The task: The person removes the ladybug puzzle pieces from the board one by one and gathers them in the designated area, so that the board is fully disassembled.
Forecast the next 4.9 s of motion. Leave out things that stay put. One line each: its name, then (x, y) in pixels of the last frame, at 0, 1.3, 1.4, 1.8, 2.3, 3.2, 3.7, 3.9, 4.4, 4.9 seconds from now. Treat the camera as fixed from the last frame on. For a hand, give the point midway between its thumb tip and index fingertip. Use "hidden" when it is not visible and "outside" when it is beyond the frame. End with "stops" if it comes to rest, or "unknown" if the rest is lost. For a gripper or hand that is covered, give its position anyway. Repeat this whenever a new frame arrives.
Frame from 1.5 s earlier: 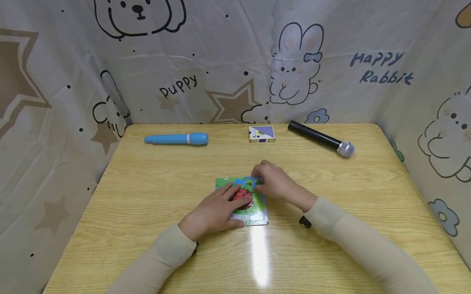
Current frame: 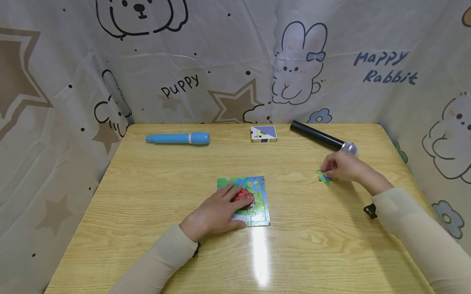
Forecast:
blue, green and red edge puzzle piece: (242, 183) (242, 183) (242, 183) (242, 183) (240, 184) (242, 184) (241, 183) (242, 184) (254, 180) (286, 177)
right hand: (320, 173) (277, 174) (272, 176) (247, 189) (241, 189) (242, 185) (240, 185) (240, 186) (254, 179) (285, 175)

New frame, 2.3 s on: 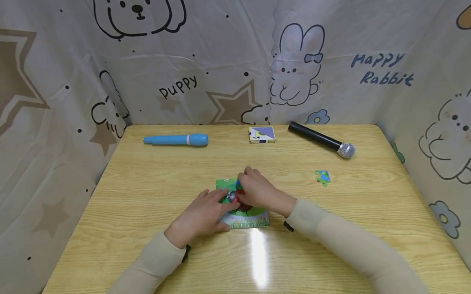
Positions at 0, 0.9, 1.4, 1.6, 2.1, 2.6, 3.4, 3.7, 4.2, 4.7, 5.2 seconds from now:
blue, green and red edge puzzle piece: (238, 185) (240, 185) (240, 184) (241, 185) (252, 181) (285, 178) (295, 177) stops
right hand: (239, 190) (241, 186) (239, 186) (239, 187) (253, 180) (284, 176) (293, 173) (293, 173) (288, 171) (263, 178) (233, 188)

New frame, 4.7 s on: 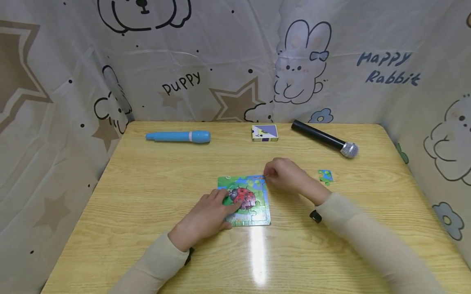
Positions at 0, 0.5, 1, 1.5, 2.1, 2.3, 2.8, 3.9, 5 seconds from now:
green corner puzzle piece: (227, 184) (227, 184) (226, 184) (226, 184) (225, 184) (225, 184) (225, 185) (276, 177) (277, 175)
right hand: (266, 176) (235, 186) (230, 186) (230, 185) (227, 186) (227, 187) (227, 184) (275, 174) (273, 173)

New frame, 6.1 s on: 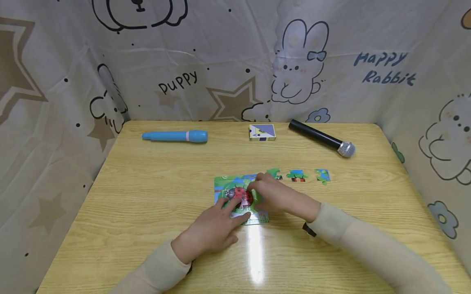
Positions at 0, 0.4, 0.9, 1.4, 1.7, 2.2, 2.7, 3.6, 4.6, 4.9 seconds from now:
red and light green puzzle piece: (253, 198) (252, 196) (253, 195) (257, 195) (270, 191) (310, 196) (325, 195) (323, 200) (326, 197) (326, 197)
right hand: (252, 200) (250, 199) (250, 197) (256, 193) (269, 189) (308, 192) (321, 191) (309, 188) (244, 194) (236, 198)

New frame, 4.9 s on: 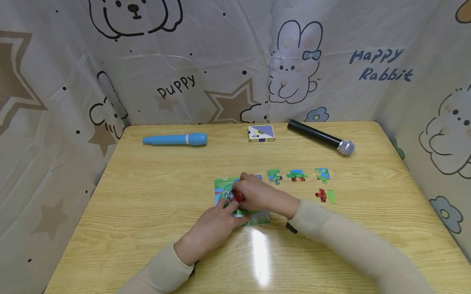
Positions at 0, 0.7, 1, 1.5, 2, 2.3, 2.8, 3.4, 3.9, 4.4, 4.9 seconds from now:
red spotted puzzle piece: (239, 197) (238, 198) (238, 198) (238, 197) (238, 198) (239, 197) (245, 193) (276, 189) (302, 197) stops
right hand: (236, 199) (237, 199) (237, 199) (236, 198) (237, 199) (236, 198) (242, 192) (274, 185) (298, 192) (297, 191) (284, 188)

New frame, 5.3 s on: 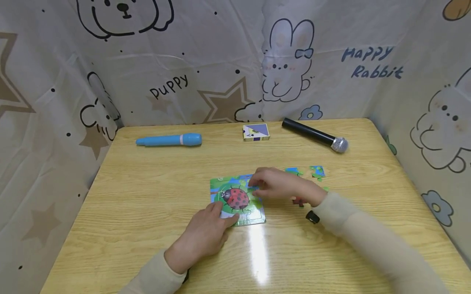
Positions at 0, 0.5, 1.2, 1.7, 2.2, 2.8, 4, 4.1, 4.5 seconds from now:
green ladybug-head puzzle piece: (220, 198) (220, 198) (220, 199) (220, 199) (221, 199) (221, 198) (273, 194) (275, 196) (275, 199)
right hand: (251, 189) (227, 200) (223, 201) (224, 198) (224, 198) (226, 198) (272, 189) (274, 192) (274, 194)

